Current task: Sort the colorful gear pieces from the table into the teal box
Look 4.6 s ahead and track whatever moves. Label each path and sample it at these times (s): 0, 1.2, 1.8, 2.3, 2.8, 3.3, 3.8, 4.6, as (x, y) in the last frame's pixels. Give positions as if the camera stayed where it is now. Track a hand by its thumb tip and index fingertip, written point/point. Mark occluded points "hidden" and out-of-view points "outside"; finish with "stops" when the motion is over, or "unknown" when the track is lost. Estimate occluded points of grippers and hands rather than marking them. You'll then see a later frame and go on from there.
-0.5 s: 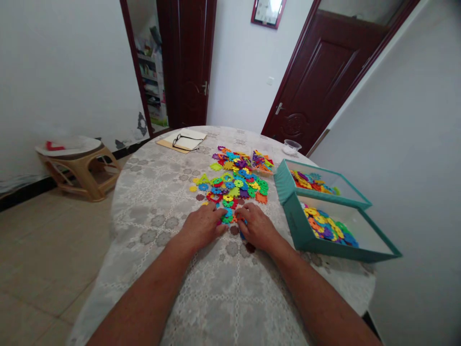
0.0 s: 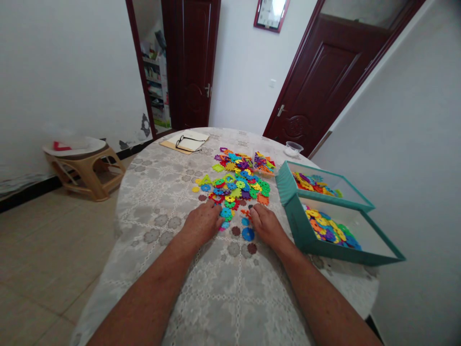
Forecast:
blue round gear: (248, 234) (248, 234) (248, 234) (245, 232) (231, 223) (226, 222) (227, 225) (229, 225)
teal round gear: (226, 214) (226, 214) (226, 214) (225, 218) (216, 212) (212, 218) (211, 220) hidden
left hand: (221, 220)/(219, 217) (211, 242)/(222, 224) (214, 234)/(219, 227) (220, 228)/(219, 224) (213, 215)/(217, 215) (209, 218)/(214, 221) (209, 219)/(213, 222) unknown
right hand: (251, 211)/(250, 219) (262, 207)/(256, 207) (255, 218)/(252, 216) (247, 238)/(248, 232) (233, 223)/(229, 214) (229, 226)/(226, 217) (229, 233)/(228, 224) (230, 231)/(229, 226)

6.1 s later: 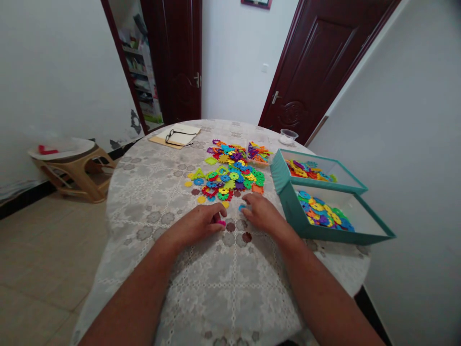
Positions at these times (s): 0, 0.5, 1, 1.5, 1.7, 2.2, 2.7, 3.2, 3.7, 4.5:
small pink gear: (221, 223) (226, 225) (225, 223) (228, 224) (229, 223) (239, 238) (234, 233) (237, 243) (232, 237) hidden
small light blue gear: (242, 208) (246, 199) (245, 197) (246, 198) (248, 203) (249, 203) (248, 221) (249, 238) (252, 234) hidden
left hand: (221, 227)/(224, 221) (227, 231)/(232, 219) (225, 232)/(231, 225) (226, 228)/(232, 229) (232, 232)/(235, 229) (241, 248)/(241, 247) (238, 241)/(239, 239) (239, 250)/(240, 246) (240, 241)/(237, 241) (257, 222)/(254, 220)
right hand: (244, 210)/(242, 203) (249, 202)/(246, 195) (247, 200)/(246, 195) (248, 202)/(243, 200) (249, 206)/(244, 204) (250, 208)/(243, 206) (254, 230)/(242, 224) (254, 244)/(244, 236) (254, 238)/(252, 235) (249, 205)/(246, 212)

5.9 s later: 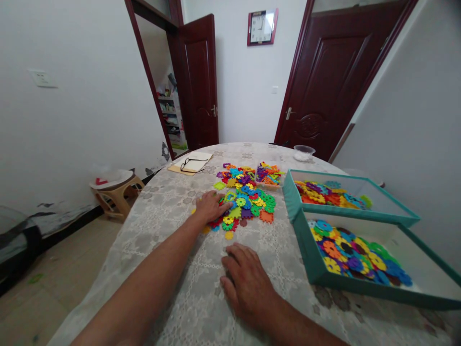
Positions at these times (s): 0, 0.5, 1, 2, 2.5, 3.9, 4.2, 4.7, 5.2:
lime green ring gear: hidden (250, 234) (253, 231) (258, 227) (250, 235) (258, 235) (254, 250) (346, 186) hidden
red square frame gear: hidden (219, 256) (212, 296) (213, 295) (213, 295) (213, 295) (213, 295) (211, 288) (214, 281)
left hand: (231, 204)/(225, 197) (237, 227)/(228, 220) (231, 246)/(234, 235) (228, 232)/(235, 218) (237, 254)/(243, 235) (236, 234)/(236, 245) (230, 253)/(230, 264) (202, 292)/(204, 259) (211, 284)/(214, 257)
right hand: (225, 280)/(221, 264) (241, 261)/(239, 262) (258, 242)/(257, 231) (268, 229)/(263, 233) (253, 237)/(254, 232) (256, 240)/(254, 229) (254, 259)/(249, 244) (346, 188)/(350, 176) (253, 257)/(246, 240)

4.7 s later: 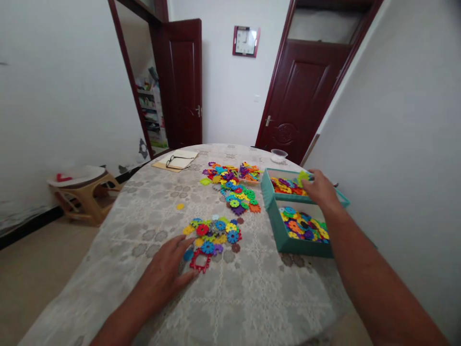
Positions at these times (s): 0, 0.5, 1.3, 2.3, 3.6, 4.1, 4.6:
gray square grid piece: hidden hidden (234, 221) (236, 228) (237, 231) (238, 228) (240, 226)
red square frame gear: (200, 260) (206, 251) (234, 236) stops
left hand: (191, 269)/(192, 242) (200, 260)/(202, 239) (211, 239)/(217, 227) (218, 231)/(222, 226) (209, 229)/(215, 222) (211, 232)/(217, 224) (211, 228)/(216, 220)
right hand: (303, 181)/(306, 172) (235, 235)/(230, 223) (242, 222)/(237, 225) (239, 223)/(239, 225) (236, 237)/(236, 235) (240, 230)/(240, 230) (240, 228)/(240, 228)

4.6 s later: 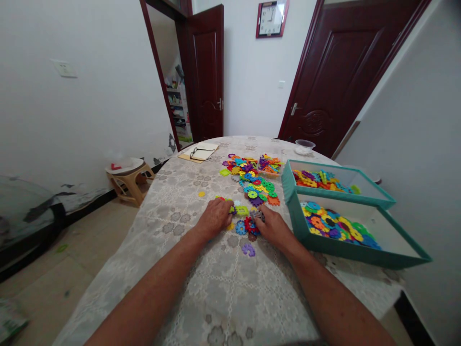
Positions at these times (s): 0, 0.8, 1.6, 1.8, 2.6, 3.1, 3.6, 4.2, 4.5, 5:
gray square grid piece: (256, 215) (258, 210) hidden hidden (252, 213) (279, 197) hidden hidden hidden hidden
red square frame gear: (251, 226) (251, 226) (251, 226) (251, 226) (251, 226) (251, 226) (251, 226) (253, 224) (254, 219) (255, 212)
left hand: (228, 215)/(233, 208) (228, 204)/(233, 199) (229, 203)/(231, 202) (237, 204)/(237, 203) (247, 211)/(244, 210) (238, 214)/(236, 214) (228, 219)/(225, 219) (214, 231)/(215, 220) (217, 226)/(219, 216) (239, 218)/(232, 207)
right hand: (256, 218)/(257, 218) (257, 211)/(257, 214) (252, 220)/(248, 216) (252, 220)/(248, 218) (250, 214)/(250, 209) (275, 200)/(272, 192) (295, 190)/(289, 179) (253, 232)/(252, 224) (253, 224)/(252, 215) (262, 218)/(256, 216)

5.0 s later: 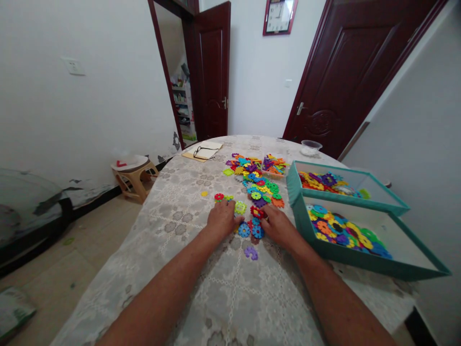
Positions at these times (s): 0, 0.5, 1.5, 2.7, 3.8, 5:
lime green square gear: (240, 208) (240, 207) (248, 215) hidden (333, 180) (333, 180)
left hand: (241, 220)/(235, 208) (239, 215)/(236, 209) (245, 213)/(241, 221) (251, 216)/(246, 208) (313, 172)/(310, 166) (241, 217)/(245, 203)
right hand: (265, 220)/(259, 218) (262, 217)/(260, 218) (256, 219)/(253, 214) (252, 215)/(247, 207) unknown

